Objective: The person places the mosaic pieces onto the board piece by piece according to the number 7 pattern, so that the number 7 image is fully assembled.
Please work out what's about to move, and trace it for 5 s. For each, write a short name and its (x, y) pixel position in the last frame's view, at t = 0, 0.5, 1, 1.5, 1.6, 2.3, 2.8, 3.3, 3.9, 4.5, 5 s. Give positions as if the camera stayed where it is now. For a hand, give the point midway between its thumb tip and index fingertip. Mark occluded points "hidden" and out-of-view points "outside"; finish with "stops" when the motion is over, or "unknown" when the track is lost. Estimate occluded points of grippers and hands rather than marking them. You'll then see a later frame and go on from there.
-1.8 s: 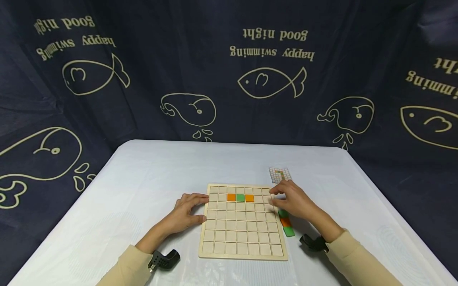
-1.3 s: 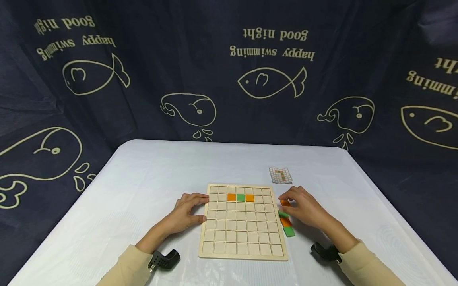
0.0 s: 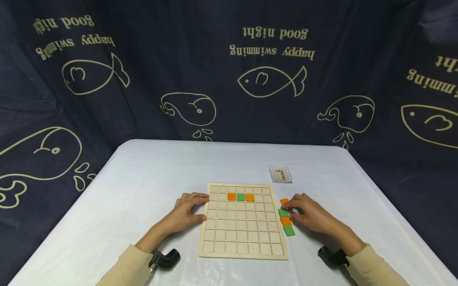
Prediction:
green square mosaic tile: (283, 213) (283, 213) (287, 214) (293, 216) (293, 216) (293, 216) (292, 215) (292, 214) (285, 208) (272, 204) (261, 202)
right hand: (287, 215) (287, 215) (291, 217) (296, 218) (296, 218) (296, 219) (296, 219) (295, 216) (289, 212) (276, 207) (265, 205)

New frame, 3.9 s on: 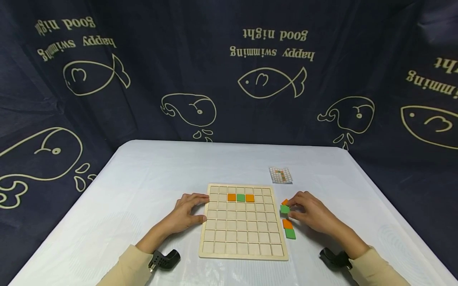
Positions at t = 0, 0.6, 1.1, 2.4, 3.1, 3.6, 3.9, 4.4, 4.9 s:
green square mosaic tile: (285, 209) (272, 204) (261, 203) (251, 206) stops
right hand: (289, 213) (276, 207) (265, 205) (254, 208) (253, 209) (253, 209) (254, 208) (262, 204) (276, 202)

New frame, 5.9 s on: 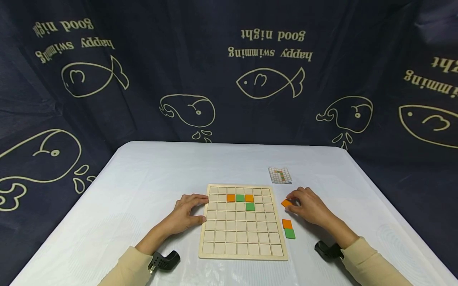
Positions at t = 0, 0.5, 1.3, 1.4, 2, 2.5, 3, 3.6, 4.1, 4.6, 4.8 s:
orange square mosaic tile: (286, 204) (286, 204) (287, 203) (287, 203) (287, 203) (286, 202) (280, 203) (269, 206) (261, 209) (254, 212) (253, 213)
right hand: (289, 205) (289, 206) (292, 205) (292, 205) (292, 206) (290, 205) (285, 206) (274, 209) (264, 211) (257, 214) (255, 215)

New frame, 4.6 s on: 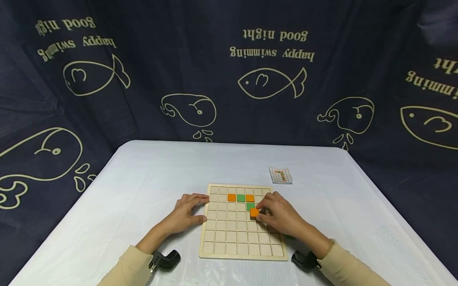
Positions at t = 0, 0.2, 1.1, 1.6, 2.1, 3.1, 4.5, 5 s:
right hand: (258, 214) (256, 215) (254, 218) (254, 219) (254, 217) (271, 211) (294, 232) (296, 237)

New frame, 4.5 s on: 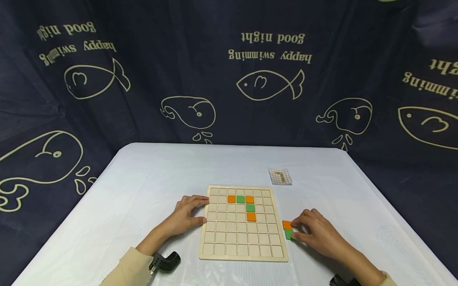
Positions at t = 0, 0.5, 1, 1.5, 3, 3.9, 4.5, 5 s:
green square mosaic tile: (289, 235) (290, 235) (290, 234) (290, 235) (267, 227) (255, 226) stops
right hand: (294, 233) (295, 238) (294, 239) (295, 238) (272, 229) (259, 228) (256, 229) (256, 230)

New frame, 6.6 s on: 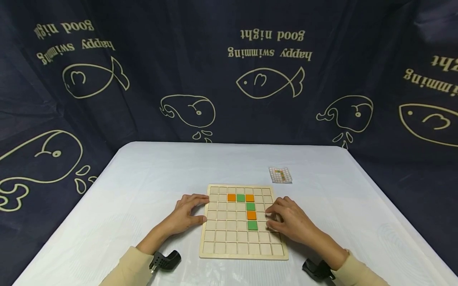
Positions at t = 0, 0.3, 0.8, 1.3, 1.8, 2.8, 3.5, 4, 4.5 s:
orange square mosaic tile: (285, 222) (285, 222) (285, 222) (286, 223) (286, 223) (287, 220) (278, 219) (267, 223) (261, 227)
right hand: (268, 219) (273, 219) (282, 220) (288, 225) (290, 226) (291, 224) (282, 222) (272, 226) (265, 230)

